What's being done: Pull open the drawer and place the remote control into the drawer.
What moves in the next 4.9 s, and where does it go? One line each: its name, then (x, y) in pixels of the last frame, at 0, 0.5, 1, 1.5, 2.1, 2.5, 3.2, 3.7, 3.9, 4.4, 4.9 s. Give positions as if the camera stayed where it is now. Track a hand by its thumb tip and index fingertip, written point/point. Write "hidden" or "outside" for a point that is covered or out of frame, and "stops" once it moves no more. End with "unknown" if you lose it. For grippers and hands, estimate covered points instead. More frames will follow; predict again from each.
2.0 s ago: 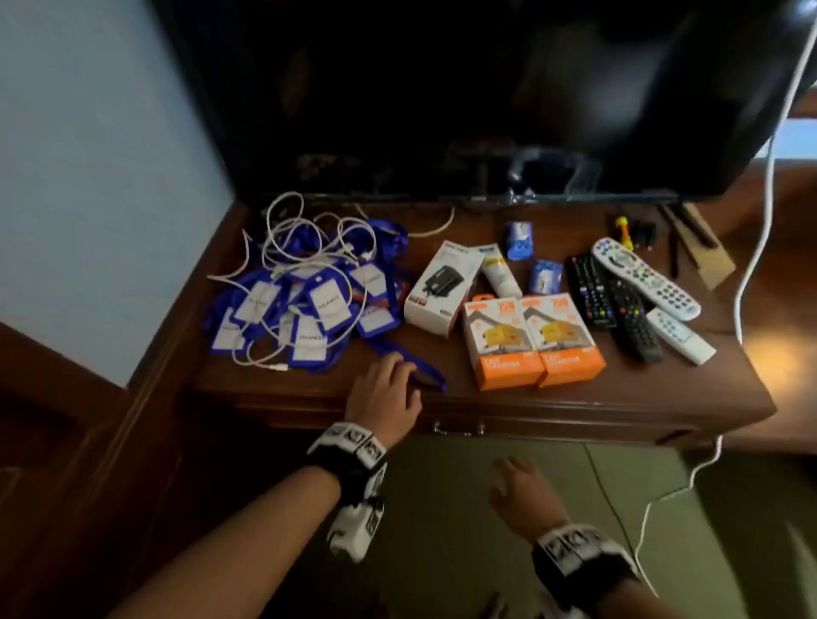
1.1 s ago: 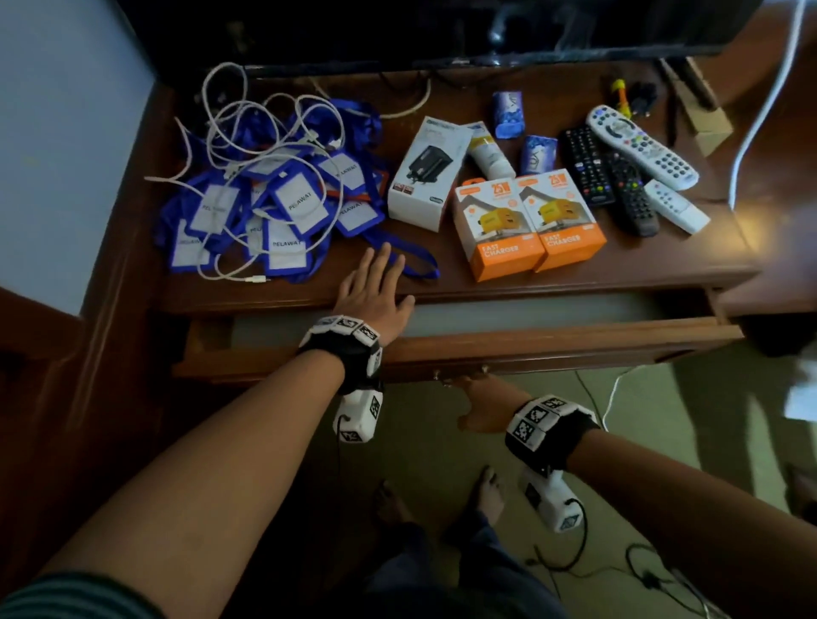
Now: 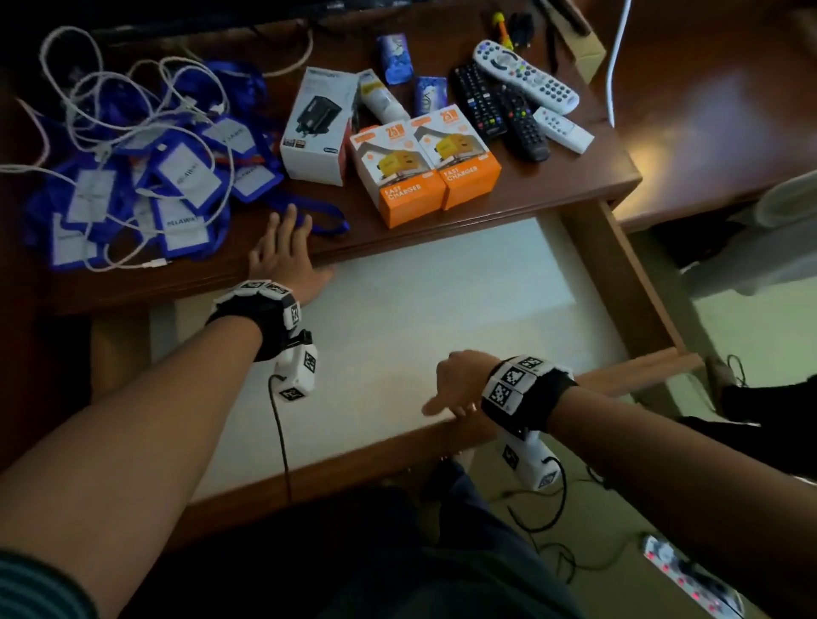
wooden drawer: (402, 364) (432, 354) stops
large white remote: (526, 77) (526, 77) (526, 77) (528, 70) (571, 99) (639, 141) (591, 276) (560, 291) (561, 293) (565, 298) (598, 325)
small white remote: (563, 130) (563, 130) (563, 130) (563, 130) (577, 142) (617, 184) (553, 315) (541, 317) (539, 317) (544, 325) (570, 333)
left hand: (333, 268)/(304, 217) (329, 249)/(308, 214) (524, 98)/(535, 95) (566, 125)/(548, 111) (607, 148)/(559, 114) (643, 204)/(603, 157) (573, 337)/(536, 282) (550, 331)/(526, 287) (546, 329)/(521, 292) (558, 336)/(517, 304) (580, 341)/(549, 309)
right hand: (420, 410)/(464, 412) (468, 352)/(489, 367) (584, 137)/(589, 150) (558, 104)/(543, 78) (589, 136)/(591, 119) (642, 178)/(668, 168) (586, 305)/(603, 277) (555, 326)/(570, 293) (551, 323)/(571, 289) (557, 315)/(537, 255) (579, 309)/(562, 280)

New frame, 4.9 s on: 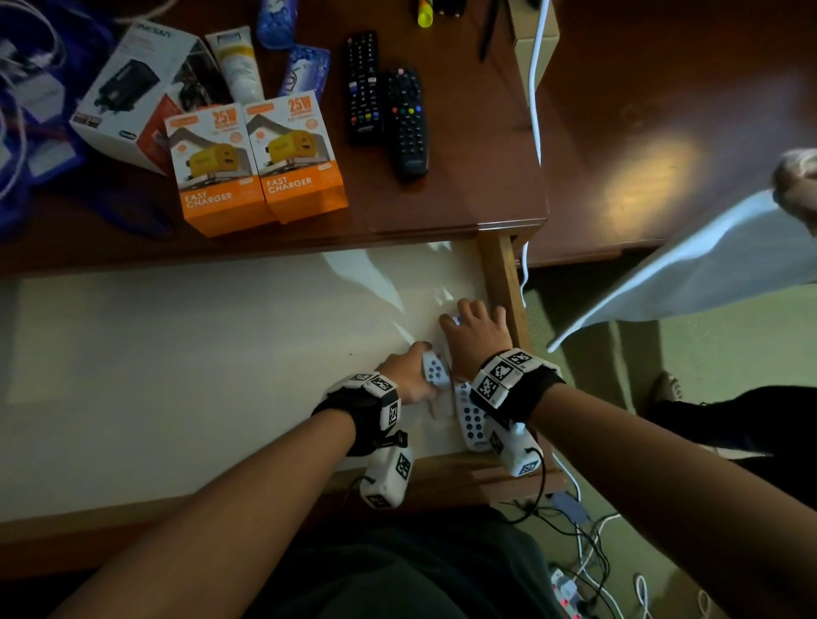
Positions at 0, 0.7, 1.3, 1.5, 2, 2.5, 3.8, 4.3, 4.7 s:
large white remote: (467, 380) (485, 386) (483, 377) stops
small white remote: (438, 382) (460, 412) stops
rectangular black remote: (363, 84) (363, 84) (363, 84) (363, 84) (366, 70) (406, 139) (373, 387) (384, 399) (388, 407)
rounded black remote: (407, 123) (407, 123) (407, 123) (407, 123) (411, 123) (454, 178) (409, 392) (417, 403) (420, 404)
left hand: (440, 395)/(429, 347) (460, 425)/(464, 380) (426, 260)/(422, 252) (387, 123)/(385, 120) (396, 102)/(384, 71) (433, 194)/(417, 163) (388, 387)/(368, 375) (381, 393)/(367, 351) (401, 432)/(381, 355)
right hand: (451, 358)/(446, 319) (465, 358)/(457, 323) (457, 253)/(449, 253) (428, 164)/(423, 161) (406, 172)/(401, 130) (442, 218)/(471, 182) (391, 379)/(405, 336) (422, 393)/(414, 338) (434, 391)/(425, 336)

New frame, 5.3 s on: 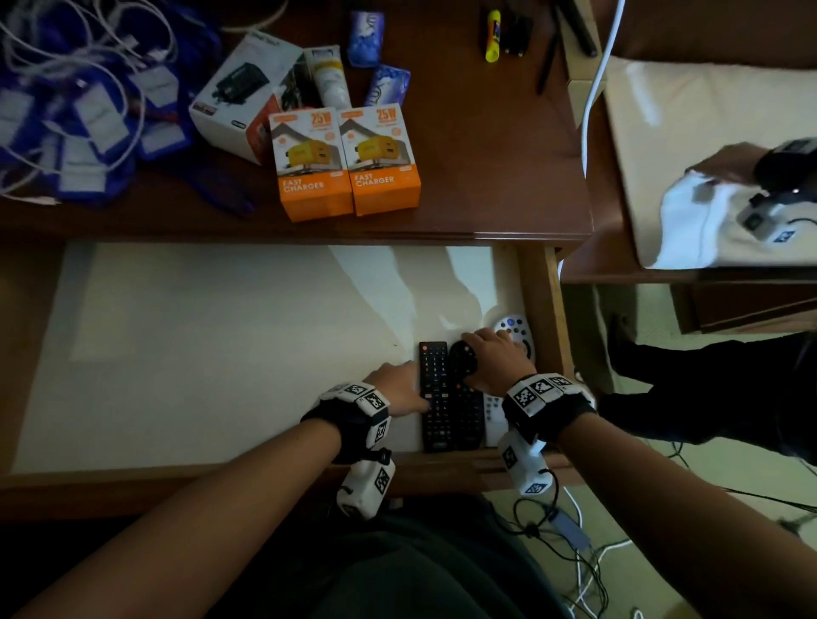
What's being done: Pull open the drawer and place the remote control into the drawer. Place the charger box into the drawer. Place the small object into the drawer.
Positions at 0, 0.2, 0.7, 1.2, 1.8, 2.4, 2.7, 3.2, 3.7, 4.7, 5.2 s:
rounded black remote: (467, 396) (457, 405) (357, 392) stops
orange charger box: (310, 163) (310, 163) (310, 163) (323, 168) (334, 239) (327, 353) (328, 355) (338, 376) (340, 411) (339, 391) (339, 391)
orange charger box: (379, 158) (379, 158) (379, 158) (383, 166) (406, 237) (373, 347) (373, 353) (389, 377) (390, 407) (403, 370) (403, 370)
left hand: (430, 403)/(413, 372) (385, 381)/(383, 362) (311, 177)/(316, 117) (325, 215)/(314, 137) (335, 302)/(327, 218) (325, 411)/(323, 330) (336, 412)/(323, 335) (340, 412)/(334, 330) (349, 416)/(337, 361) (328, 258)/(333, 257) (379, 103)/(378, 101)
right hand: (465, 379)/(463, 335) (446, 372)/(451, 336) (360, 201)/(369, 173) (351, 219)/(369, 173) (373, 284)/(421, 227) (349, 385)/(391, 325) (369, 364)/(387, 318) (385, 380)/(381, 330) (387, 368)/(393, 359) (368, 267)/(369, 273) (424, 120)/(423, 136)

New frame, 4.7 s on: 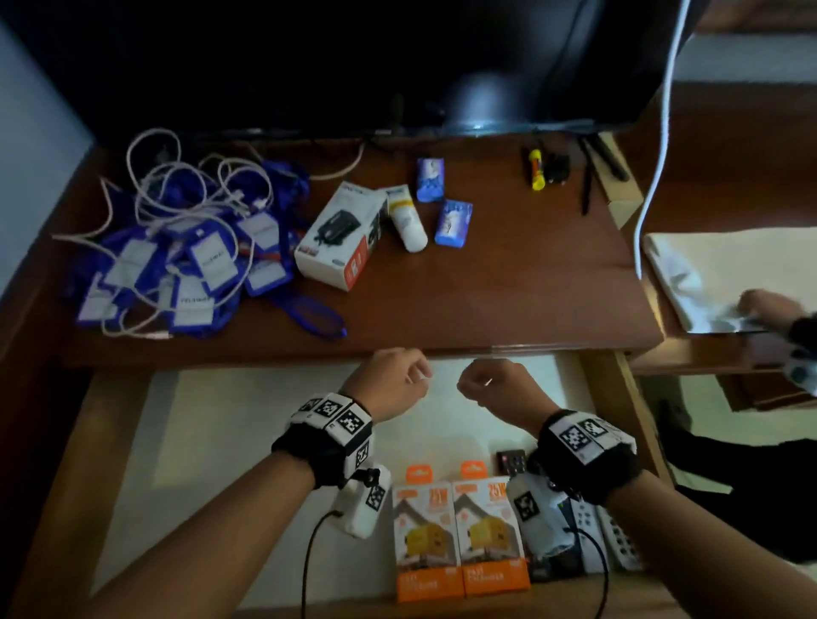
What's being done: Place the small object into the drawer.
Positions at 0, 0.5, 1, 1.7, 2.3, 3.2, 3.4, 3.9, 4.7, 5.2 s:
yellow glue stick: (536, 168) (536, 168) (540, 168) hidden hidden hidden hidden hidden (541, 388) (561, 381)
black plug adapter: (557, 167) (557, 167) (557, 167) (552, 189) (544, 304) (555, 365) (570, 363) (598, 370) stops
black pen: (586, 189) (586, 189) (590, 178) (575, 214) (565, 310) (559, 375) (563, 378) (573, 384) (573, 384) hidden
left hand: (424, 381)/(428, 379) (472, 247)/(469, 244) (551, 186)/(548, 164) (549, 213)/(559, 196) (535, 332)/(545, 314) (536, 389)/(528, 365) (547, 391)/(539, 360) (533, 397)/(531, 357) (555, 356)/(523, 378) (570, 381)/(544, 372)
right hand: (460, 386)/(463, 393) (505, 254)/(505, 268) (578, 195)/(578, 184) (585, 228)/(579, 215) (569, 329)/(577, 334) (565, 389)/(567, 384) (569, 384)/(567, 370) (601, 403)/(598, 401) (622, 415)/(628, 419) (619, 415)/(627, 418)

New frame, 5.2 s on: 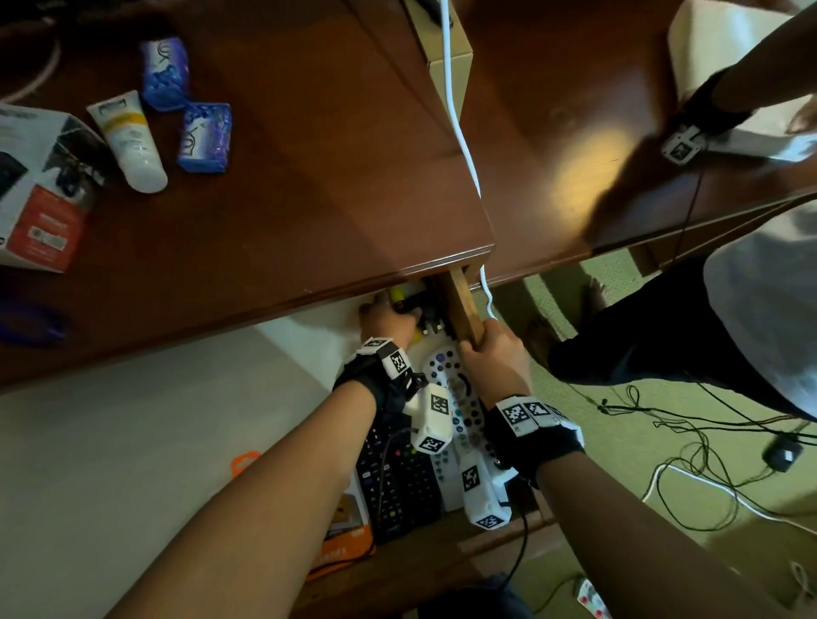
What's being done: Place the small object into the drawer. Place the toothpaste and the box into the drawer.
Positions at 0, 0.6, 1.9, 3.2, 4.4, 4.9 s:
blue Lux soap bar: (165, 73) (165, 73) (165, 73) (234, 170) (192, 559) (197, 557)
blue Lux soap bar: (204, 137) (204, 137) (204, 137) (300, 210) (200, 470) (182, 478)
left hand: (419, 309)/(396, 304) (423, 330)/(403, 309) (136, 144)/(138, 114) (254, 219)/(244, 166) (178, 609)/(185, 500) outside/(170, 554)
right hand: (464, 341)/(477, 340) (465, 342)/(476, 338) (191, 216)/(199, 161) (266, 245)/(294, 202) (169, 520)/(185, 444) (161, 521)/(161, 458)

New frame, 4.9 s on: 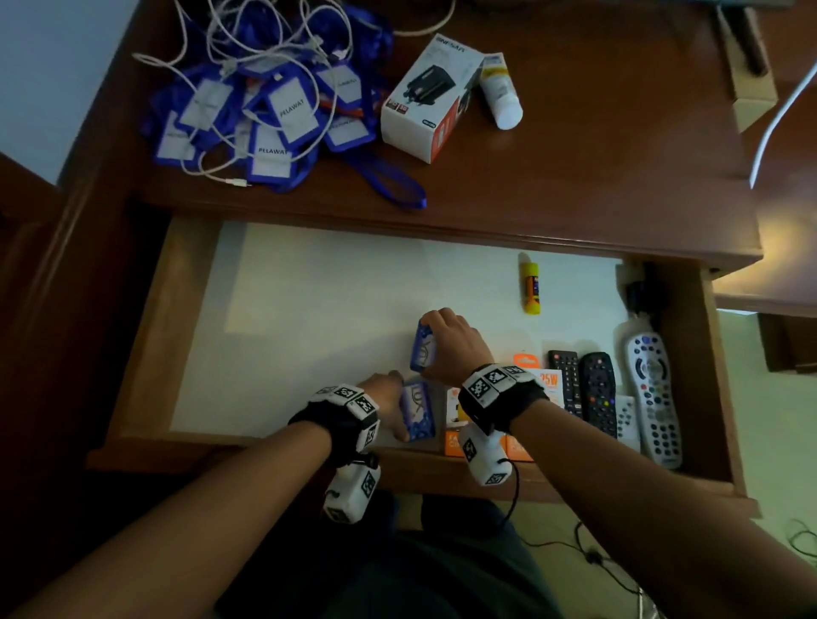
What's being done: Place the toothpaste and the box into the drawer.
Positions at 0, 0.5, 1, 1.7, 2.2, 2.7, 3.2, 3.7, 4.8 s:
yellow glue stick: (531, 287) (531, 287) (531, 287) (552, 267) (748, 302) (773, 286) (711, 275) (735, 279) (735, 279)
black plug adapter: (641, 297) (641, 297) (641, 297) (641, 297) (641, 297) (642, 291) (594, 304) (605, 302) (647, 300)
blue Lux soap bar: (417, 410) (427, 423) (426, 425) (426, 425) hidden hidden hidden hidden hidden
blue Lux soap bar: (425, 347) (426, 370) (428, 361) stops
left hand: (406, 441)/(400, 398) (429, 444)/(420, 401) (425, 394)/(411, 371) (494, 294)/(475, 295) (641, 339)/(639, 327) (657, 308)/(647, 284) (590, 319)/(594, 289) (603, 317)/(602, 290) (584, 334)/(577, 319)
right hand: (415, 369)/(424, 325) (436, 370)/(420, 347) (450, 369)/(453, 352) (603, 353)/(602, 350) (642, 310)/(646, 326) (680, 317)/(681, 319) (647, 302)/(648, 305) (689, 306)/(686, 307) (681, 353)/(707, 336)

